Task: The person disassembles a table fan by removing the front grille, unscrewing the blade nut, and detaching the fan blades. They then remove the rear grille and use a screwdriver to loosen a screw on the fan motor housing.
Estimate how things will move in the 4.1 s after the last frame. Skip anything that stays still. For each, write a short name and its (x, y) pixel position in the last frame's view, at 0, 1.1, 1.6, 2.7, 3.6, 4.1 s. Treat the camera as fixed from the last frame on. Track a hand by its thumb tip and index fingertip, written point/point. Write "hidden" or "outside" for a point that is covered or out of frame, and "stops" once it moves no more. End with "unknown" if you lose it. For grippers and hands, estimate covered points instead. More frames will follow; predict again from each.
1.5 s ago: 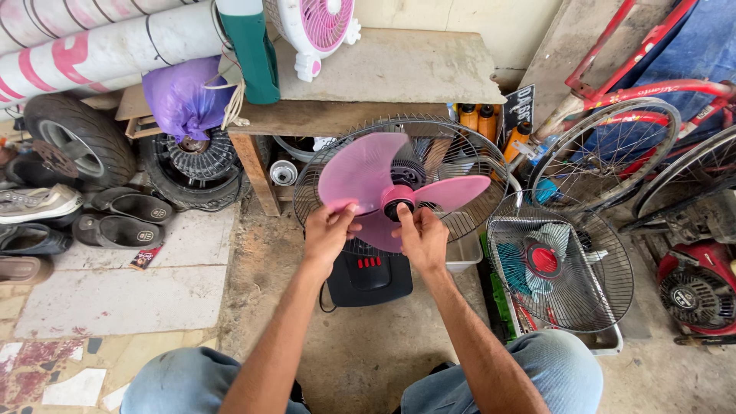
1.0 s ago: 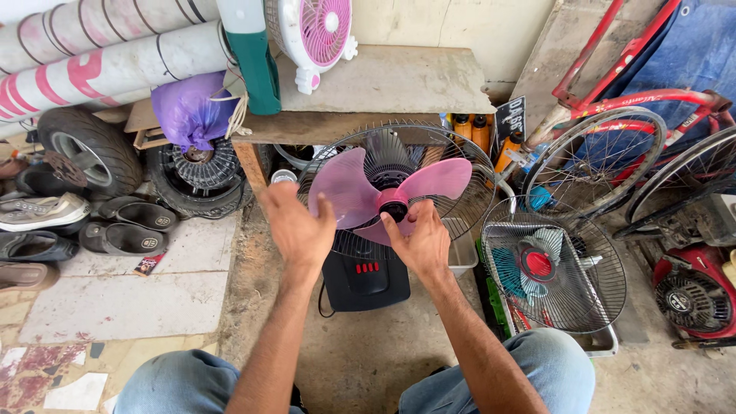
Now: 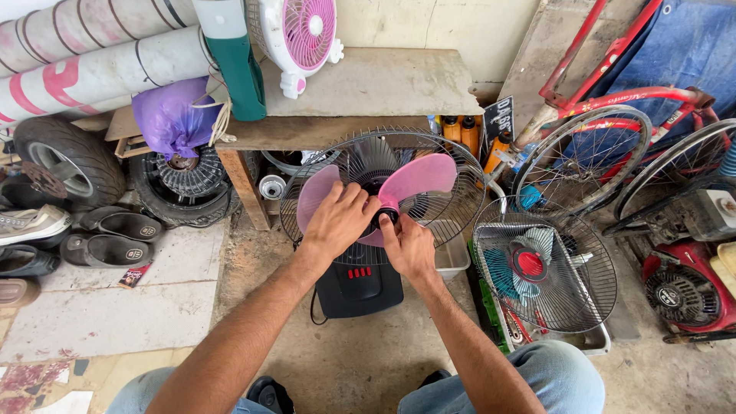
left hand: (361, 213)/(367, 200) (350, 229)/(354, 204) (357, 231)/(357, 207) (354, 223)/(349, 208) (319, 199)/(315, 200) (312, 213)/(307, 214)
right hand: (383, 217)/(398, 235) (368, 224)/(397, 219) (390, 213)/(385, 226) (392, 213)/(381, 236) (376, 218)/(399, 223) (399, 215)/(380, 233)

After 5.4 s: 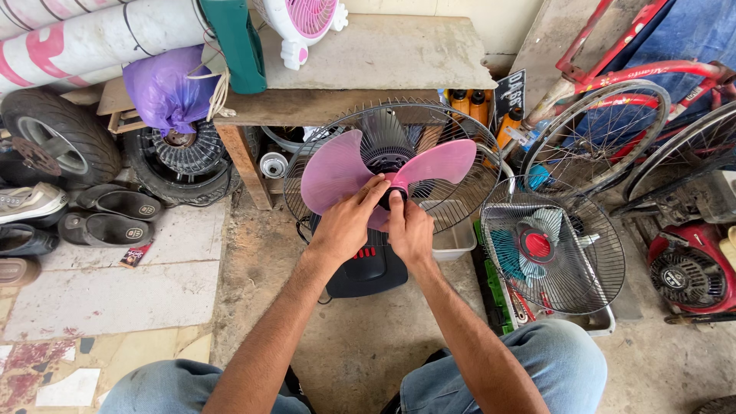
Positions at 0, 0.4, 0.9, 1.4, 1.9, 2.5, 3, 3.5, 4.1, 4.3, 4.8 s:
left hand: (358, 217)/(384, 180) (359, 219)/(382, 178) (359, 222)/(384, 180) (357, 222)/(384, 178) (363, 216)/(384, 177) (365, 215)/(386, 176) (362, 221)/(385, 178) (357, 223)/(384, 178) (360, 218)/(372, 179) (365, 230)/(371, 184) (395, 163)/(387, 151)
right hand: (395, 193)/(390, 216) (394, 196)/(411, 201) (381, 210)/(406, 207) (407, 193)/(372, 219) (379, 212)/(405, 199) (406, 194)/(372, 217) (379, 210)/(405, 203) (405, 197)/(376, 219) (378, 208)/(403, 196) (383, 201)/(408, 207) (385, 210)/(409, 198)

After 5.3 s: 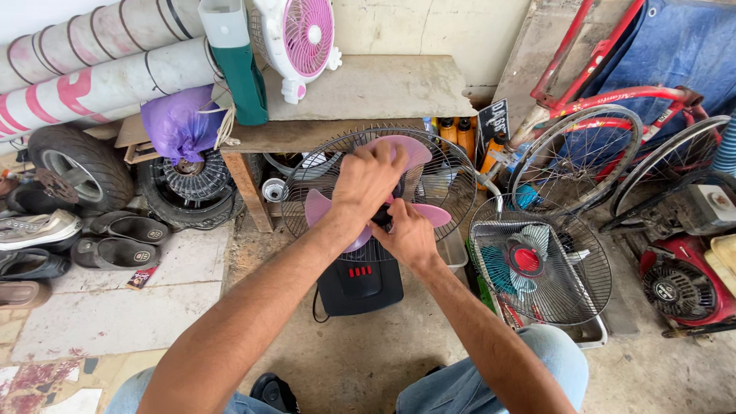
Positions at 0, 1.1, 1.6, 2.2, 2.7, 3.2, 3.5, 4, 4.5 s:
pink three-blade fan propeller: (388, 200) (378, 198) stops
left hand: (380, 169)/(389, 145) (354, 227)/(376, 201) (353, 232)/(353, 201) (351, 235)/(373, 198) (351, 234)/(373, 198) (353, 236)/(373, 198) (350, 240)/(373, 197) (352, 239)/(372, 198) (352, 247)/(360, 195)
right hand: (372, 225)/(393, 214) (371, 221)/(390, 222) (365, 225)/(387, 216) (384, 212)/(376, 233) (367, 223)/(391, 219) (391, 217)/(367, 230) (373, 219)/(394, 209) (370, 220)/(393, 223) (394, 211)/(371, 229)

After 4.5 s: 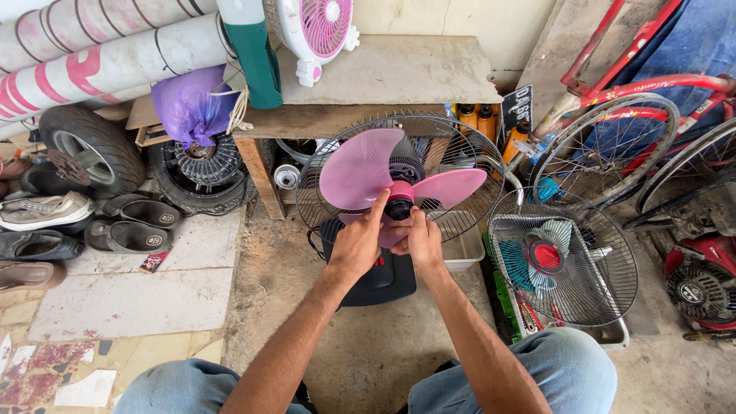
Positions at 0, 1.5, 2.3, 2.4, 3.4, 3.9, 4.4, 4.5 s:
pink three-blade fan propeller: (398, 192) (397, 195) (398, 196) (398, 196) (399, 209) stops
black round blade nut: (398, 208) (399, 209) (400, 211) (400, 211) (400, 218) (290, 234) (208, 247) (204, 245)
left hand: (372, 242)/(381, 189) (369, 231)/(360, 208) (383, 232)/(380, 219) (384, 231)/(382, 219) (387, 223)/(379, 210) (273, 233)/(269, 224) (196, 264)/(199, 239) (196, 263)/(194, 240)
right hand: (417, 207)/(391, 224) (416, 206)/(396, 228) (394, 215)/(416, 216) (396, 214)/(415, 216) (418, 215)/(397, 211) (313, 215)/(295, 226) (215, 253)/(213, 237) (207, 257)/(207, 238)

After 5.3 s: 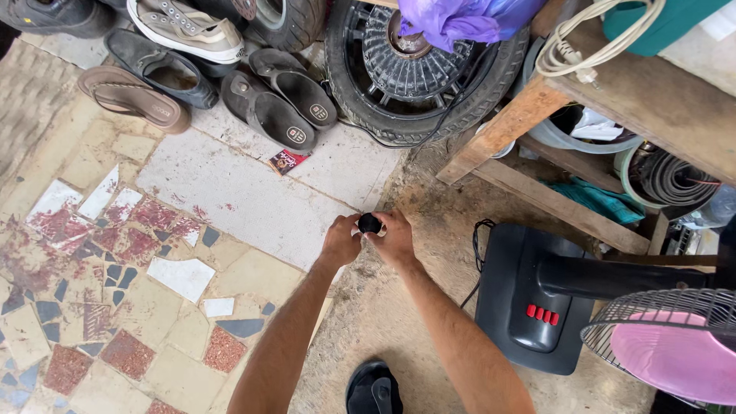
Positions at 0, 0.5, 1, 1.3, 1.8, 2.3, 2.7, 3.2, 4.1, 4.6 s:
pink three-blade fan propeller: (684, 356) (684, 356) (684, 356) (684, 356) (684, 356) outside (731, 330) outside outside outside
left hand: (358, 236)/(359, 216) (363, 231)/(364, 213) (448, 260)/(450, 229) (558, 337)/(569, 299) outside outside outside outside outside outside
right hand: (366, 236)/(372, 215) (387, 238)/(395, 215) (460, 262)/(470, 237) (551, 338)/(573, 312) outside outside outside outside outside outside

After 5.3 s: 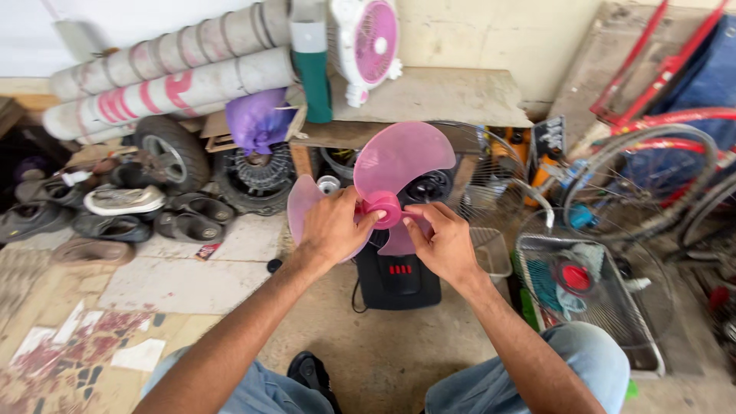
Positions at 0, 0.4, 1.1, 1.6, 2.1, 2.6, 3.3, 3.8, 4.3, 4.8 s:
pink three-blade fan propeller: (382, 209) (291, 207) (248, 227) (271, 243) (273, 243) (269, 247) stops
left hand: (383, 213)/(364, 200) (290, 211)/(273, 207) (247, 231)/(238, 225) (266, 253)/(262, 241) (270, 251)/(263, 240) (269, 237)/(264, 226) (322, 242)/(312, 230) (397, 230)/(389, 212) (427, 225)/(423, 189) (437, 215)/(423, 187)
right hand: (407, 220)/(407, 208) (321, 207)/(318, 198) (267, 222)/(265, 218) (288, 242)/(285, 239) (286, 245)/(285, 232) (286, 233)/(284, 218) (329, 240)/(337, 229) (396, 240)/(403, 226) (461, 217)/(477, 195) (512, 204)/(516, 199)

